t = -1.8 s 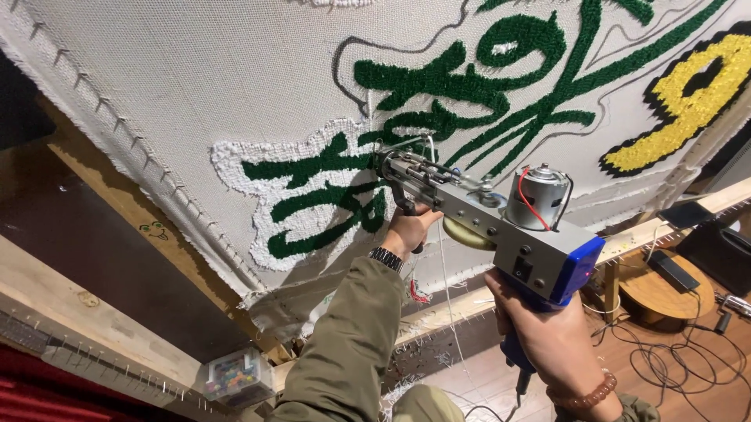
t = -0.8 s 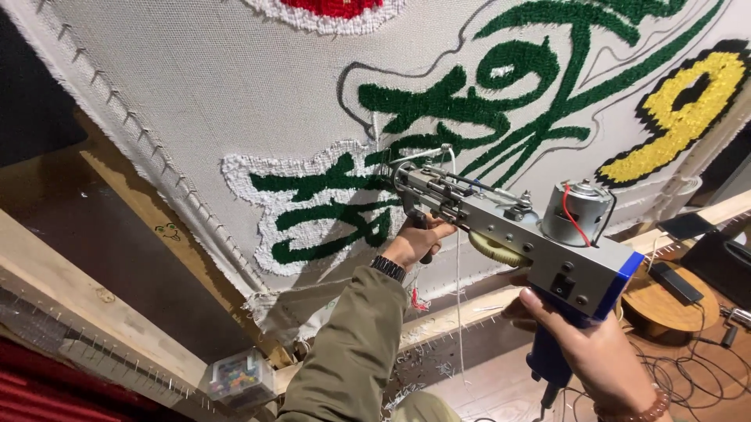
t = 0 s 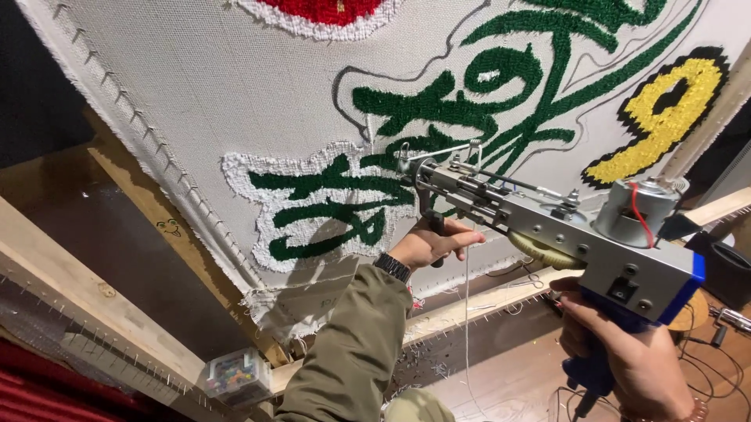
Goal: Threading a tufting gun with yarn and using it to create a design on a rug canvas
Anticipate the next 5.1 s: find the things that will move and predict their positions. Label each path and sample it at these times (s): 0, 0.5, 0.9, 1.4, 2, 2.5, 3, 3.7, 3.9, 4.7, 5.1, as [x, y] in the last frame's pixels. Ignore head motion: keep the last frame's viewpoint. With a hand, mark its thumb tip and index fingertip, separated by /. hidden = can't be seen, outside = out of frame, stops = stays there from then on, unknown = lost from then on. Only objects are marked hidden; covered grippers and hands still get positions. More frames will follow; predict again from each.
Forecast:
grey and blue tufting gun: [571, 243] [547, 248] [533, 243] [522, 238] [510, 235] [487, 228] [479, 225] [510, 232] [524, 237] [520, 244] [516, 242]
left hand: [482, 237]/[483, 242] [473, 246]/[476, 248] [467, 240]/[465, 247] [460, 234]/[459, 243] [455, 231]/[452, 238] [439, 220]/[429, 233] [434, 215]/[424, 231] [452, 221]/[444, 229] [455, 221]/[460, 227] [462, 240]/[459, 248] [460, 240]/[457, 244]
right hand: [564, 301]/[557, 297] [550, 305]/[548, 307] [535, 299]/[538, 300] [521, 293]/[527, 295] [507, 286]/[505, 280] [484, 282]/[483, 288] [475, 281]/[475, 285] [502, 286]/[509, 290] [514, 290]/[523, 297] [514, 300]/[523, 304] [513, 297]/[516, 299]

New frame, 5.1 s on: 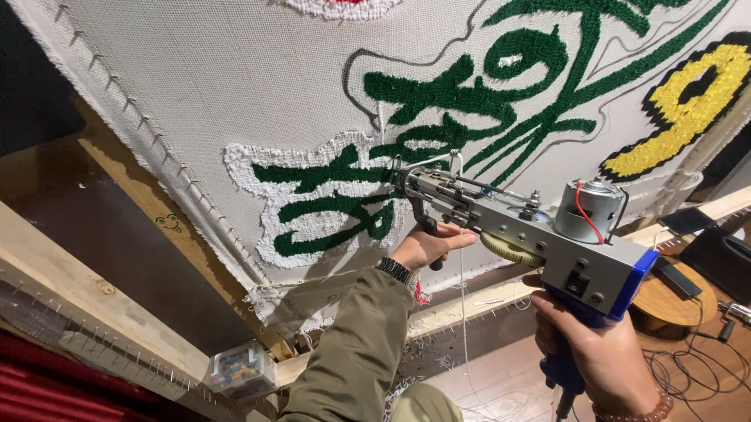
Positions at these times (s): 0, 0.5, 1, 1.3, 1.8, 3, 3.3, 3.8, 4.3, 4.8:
grey and blue tufting gun: [536, 240] [508, 225] [504, 217] [509, 216] [540, 229] [544, 235] [529, 227] [506, 220] [515, 220] [560, 237]
left hand: [475, 237]/[471, 241] [457, 219]/[456, 224] [455, 208]/[452, 215] [457, 205]/[454, 213] [472, 226]/[455, 228] [482, 234]/[483, 239] [473, 226]/[473, 228] [457, 215]/[438, 217] [459, 211]/[452, 221] [484, 223]/[489, 227]
right hand: [535, 301]/[537, 301] [506, 282]/[506, 285] [499, 275]/[504, 293] [503, 272]/[510, 295] [538, 290]/[549, 300] [545, 295]/[545, 295] [529, 285]/[538, 296] [503, 278]/[499, 280] [513, 282]/[516, 289] [555, 299]/[566, 307]

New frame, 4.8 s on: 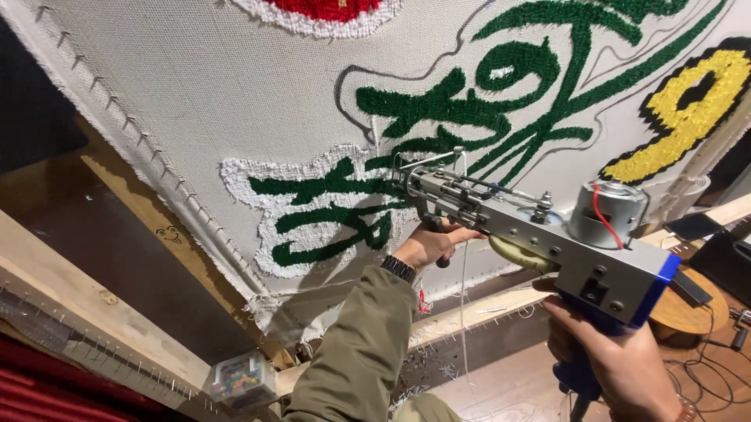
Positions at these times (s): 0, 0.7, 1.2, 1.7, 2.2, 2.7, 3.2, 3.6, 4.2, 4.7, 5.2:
grey and blue tufting gun: [552, 245] [546, 248] [538, 243] [516, 235] [512, 229] [515, 230] [557, 247] [570, 253] [544, 249] [522, 238] [509, 230]
left hand: [478, 231]/[483, 235] [481, 245]/[481, 250] [478, 247]/[479, 246] [462, 234]/[460, 239] [461, 221]/[460, 223] [459, 222]/[455, 230] [475, 231]/[483, 236] [484, 232]/[490, 241] [476, 243]/[476, 246] [465, 232]/[459, 242] [460, 224]/[449, 237]
right hand: [546, 307]/[557, 315] [543, 309]/[548, 313] [537, 303]/[540, 305] [513, 298]/[517, 307] [503, 287]/[508, 300] [506, 286]/[501, 285] [550, 312]/[551, 311] [565, 319]/[561, 315] [540, 313]/[544, 317] [517, 304]/[526, 313] [505, 289]/[512, 309]

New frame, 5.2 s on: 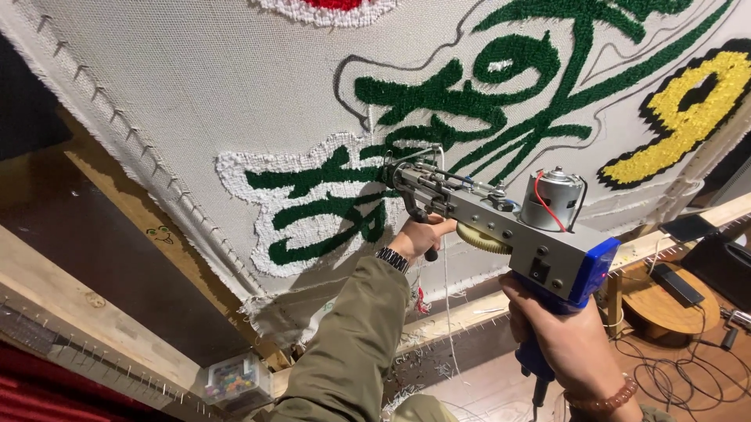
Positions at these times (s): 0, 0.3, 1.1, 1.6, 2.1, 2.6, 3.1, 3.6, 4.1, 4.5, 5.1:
grey and blue tufting gun: [509, 229] [512, 224] [575, 247] [558, 252] [546, 245] [515, 230] [510, 223] [537, 236] [585, 255] [586, 261] [588, 262]
left hand: [459, 222]/[448, 235] [458, 215]/[455, 222] [489, 228]/[489, 238] [476, 237]/[483, 245] [475, 241]/[478, 244] [465, 228]/[463, 237] [459, 217]/[449, 229] [465, 228]/[473, 233] [492, 233]/[488, 239] [394, 194]/[383, 181] [390, 192]/[389, 191]
right hand: [506, 289]/[513, 308] [508, 285]/[518, 304] [569, 309]/[575, 319] [556, 319]/[562, 323] [542, 306]/[551, 310] [512, 294]/[526, 316] [506, 282]/[505, 293] [535, 301]/[546, 314] [581, 314]/[594, 331] [581, 318]/[596, 332] [585, 326]/[594, 336]

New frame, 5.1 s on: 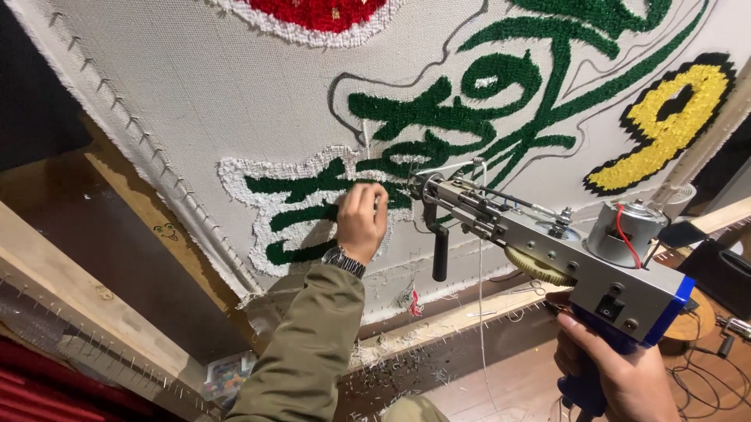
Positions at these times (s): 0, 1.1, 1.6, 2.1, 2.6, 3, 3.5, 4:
grey and blue tufting gun: [564, 258] [556, 261] [554, 261] [552, 262] [548, 262] [555, 264] stops
left hand: [384, 195]/[384, 194] [385, 199]/[378, 187] [381, 189]/[374, 178] [382, 183]/[378, 178] [390, 195]/[380, 189] [384, 183]/[383, 182] [394, 201]/[381, 195] [408, 230]/[408, 222]
right hand: [562, 317]/[571, 327] [556, 322]/[565, 329] [554, 323]/[555, 323] [554, 327]/[565, 336] [552, 328]/[553, 320] [555, 327]/[573, 335] [554, 330]/[570, 340] [559, 327]/[574, 327]

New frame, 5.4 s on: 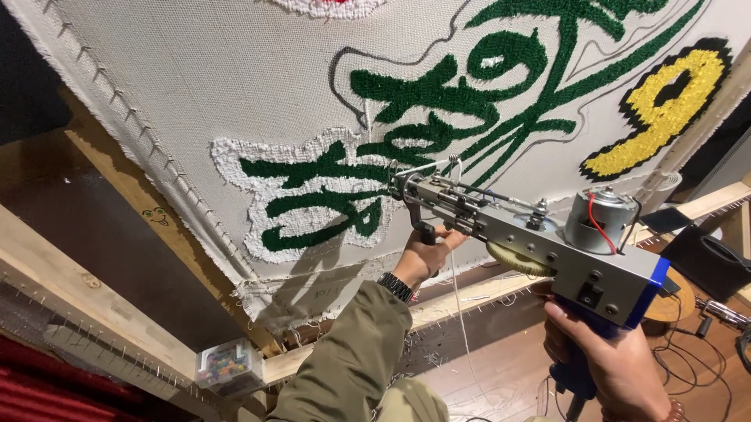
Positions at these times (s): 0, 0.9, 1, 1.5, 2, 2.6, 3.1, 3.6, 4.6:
grey and blue tufting gun: [547, 247] [523, 235] [521, 233] [483, 232] [458, 241] [452, 235] [457, 234] [466, 232] [555, 248]
left hand: [466, 231]/[463, 245] [457, 221]/[445, 230] [456, 221]/[446, 229] [439, 222]/[435, 229] [416, 224]/[415, 215] [417, 221]/[414, 217] [414, 214]/[414, 212] [426, 209]/[426, 207] [480, 231]/[483, 235]
right hand: [546, 307]/[558, 316] [526, 290]/[527, 287] [523, 290]/[527, 291] [482, 296]/[492, 304] [446, 302]/[453, 284] [436, 307]/[439, 285] [440, 289]/[447, 299] [449, 295]/[460, 290] [565, 336]/[563, 311]

